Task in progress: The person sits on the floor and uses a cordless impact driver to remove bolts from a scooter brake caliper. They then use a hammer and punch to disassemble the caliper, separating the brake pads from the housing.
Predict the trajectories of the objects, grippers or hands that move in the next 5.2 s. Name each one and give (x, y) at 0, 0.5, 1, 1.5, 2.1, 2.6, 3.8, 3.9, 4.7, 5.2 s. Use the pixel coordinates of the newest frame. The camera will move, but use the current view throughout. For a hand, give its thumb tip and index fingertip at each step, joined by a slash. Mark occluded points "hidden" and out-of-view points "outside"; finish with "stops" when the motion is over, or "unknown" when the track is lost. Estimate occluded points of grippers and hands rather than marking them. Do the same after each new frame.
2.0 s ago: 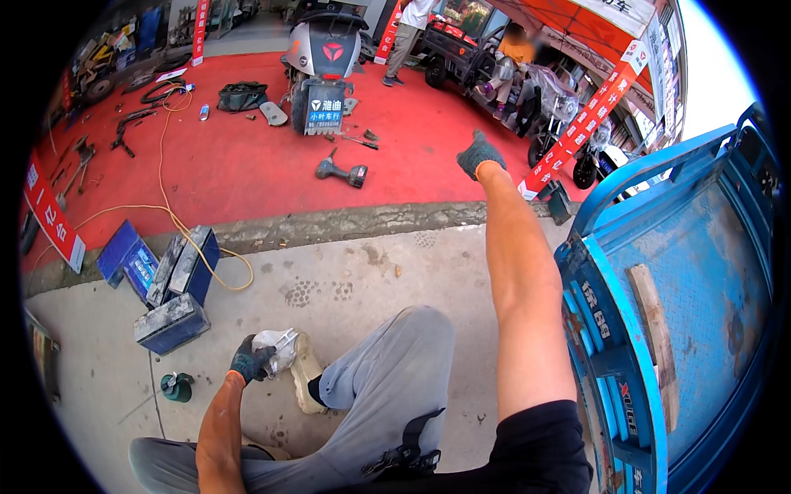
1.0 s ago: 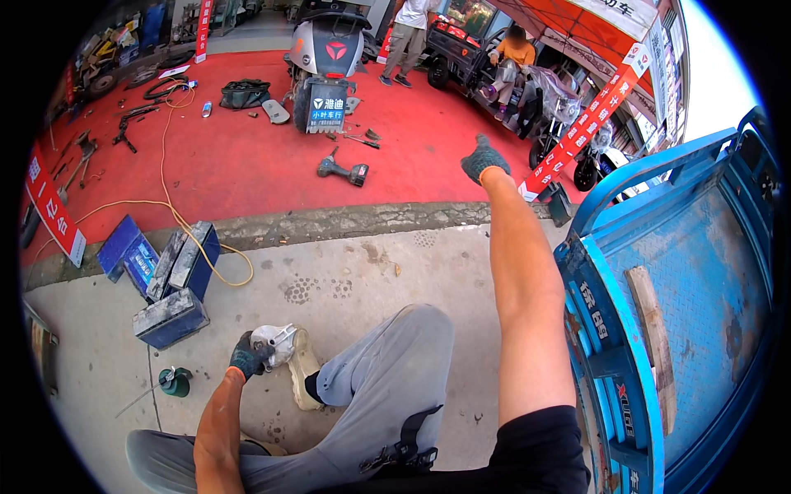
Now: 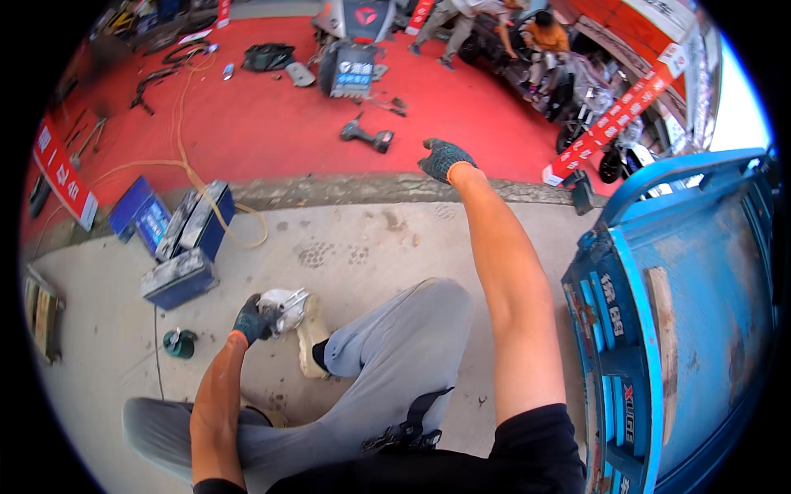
T-handle socket wrench: hidden hidden (191, 440) (194, 426) (90, 394) (188, 339) (232, 294) stops
dark metal brake lever arm: hidden (283, 315) (284, 317) (279, 317) (271, 318) (261, 325) (262, 327) (261, 327) (255, 332) (255, 332)
left hand: (279, 310)/(263, 295) (218, 272)/(209, 265) (165, 417)/(169, 425) (202, 435)/(195, 435) (87, 391)/(84, 376) (219, 305)/(220, 297) (259, 299)/(260, 305) (258, 299)/(259, 306) (258, 305)/(259, 311) (253, 306)/(253, 312)
right hand: (423, 163)/(431, 143) (306, 279)/(299, 261) (290, 295)/(278, 278) (299, 287)/(289, 271) (281, 305)/(281, 280) (273, 308)/(271, 285) (271, 305)/(269, 284) (270, 305)/(268, 284) (316, 210)/(312, 191) (427, 317)/(428, 306)

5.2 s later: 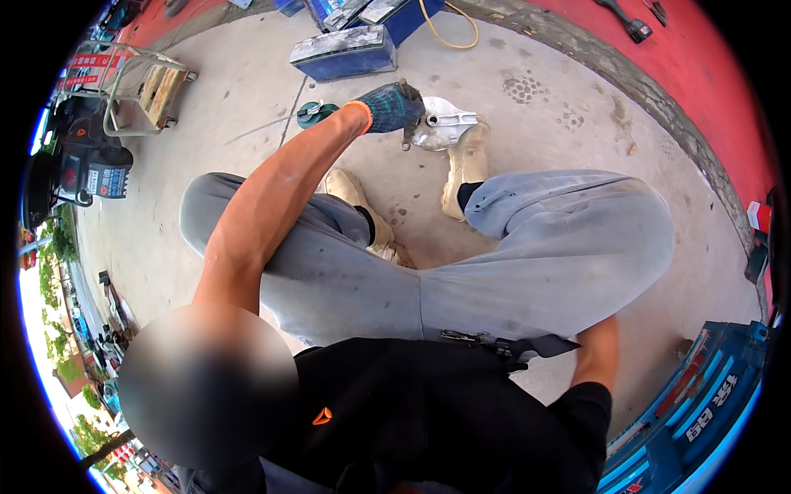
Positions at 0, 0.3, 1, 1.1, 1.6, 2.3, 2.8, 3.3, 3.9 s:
T-handle socket wrench: (403, 89) (400, 91) (422, 85) (427, 81) (421, 82) (437, 81) (425, 83) (361, 114) (297, 154)
wooden-handled hammer: hidden hidden hidden hidden outside (462, 24) (385, 7) (387, 41) (423, 79)
left hand: (419, 110)/(417, 117) (418, 112)/(416, 118) (423, 110)/(419, 117) (428, 109)/(423, 115) (426, 114)/(423, 118) (429, 114)/(424, 116) (430, 114)/(422, 112) (419, 118)/(415, 115) (447, 122)/(452, 112)
right hand: (590, 233)/(598, 223) (537, 316)/(545, 309) (564, 333)/(573, 328) (598, 295)/(609, 289) (583, 6)/outside (455, 33)/(464, 5) (414, 13)/(450, 4) (413, 68)/(446, 36) (432, 109)/(458, 76)

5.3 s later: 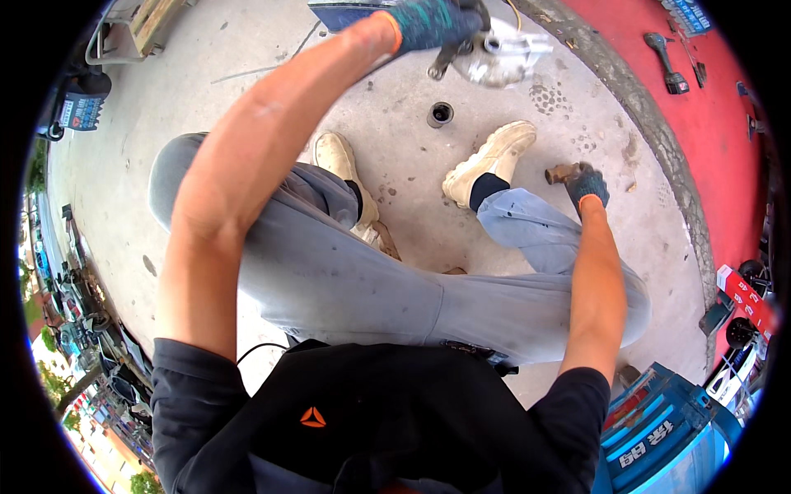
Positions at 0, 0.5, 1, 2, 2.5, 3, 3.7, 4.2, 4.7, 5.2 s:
silver drum brake backing plate: (497, 53) outside outside (457, 63) (455, 79) (471, 78) (461, 82) (454, 83) stops
T-handle socket wrench: hidden (285, 32) (217, 77) (413, 114) (407, 121) (398, 125) stops
short steel pipe: (440, 115) (459, 109) (474, 118) (551, 114) stops
short brake cam pin: hidden hidden (460, 132) (460, 132) (460, 132) (460, 132) (459, 134) (459, 136) (460, 124) (583, 84)
dark metal brake lever arm: (442, 59) (406, 3) outside (443, 94) (431, 107) (409, 110) (413, 100) stops
left hand: (485, 26)/(490, 31) outside outside (437, 71)/(446, 73) (426, 86)/(435, 88) (393, 86)/(401, 90) (398, 112)/(395, 113) (417, 148)/(415, 148) (420, 144)/(417, 146) (557, 101)/(556, 85)
right hand: (576, 176)/(587, 164) (457, 95)/(452, 85) (493, 132)/(476, 104) (492, 114)/(497, 96) (460, 87)/(470, 82) (479, 93)/(482, 88) (453, 102)/(458, 96) (456, 146)/(465, 148) (455, 131)/(455, 134) (570, 91)/(558, 94)

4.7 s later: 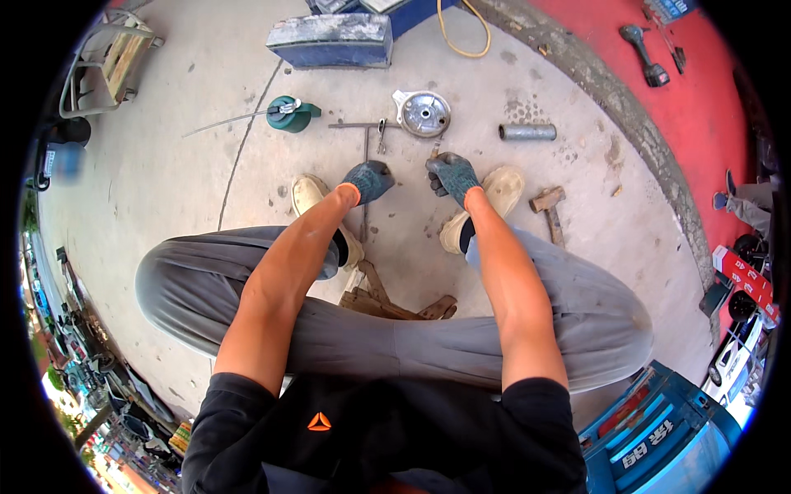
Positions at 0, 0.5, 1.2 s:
short brake cam pin: (435, 153) (560, 114) (453, 48)
left hand: (397, 178)/(394, 180) (533, 134)/(531, 116) (400, 55)/(386, 55)
right hand: (431, 161)/(432, 163) (546, 123)/(534, 125) (547, 169)/(543, 119)

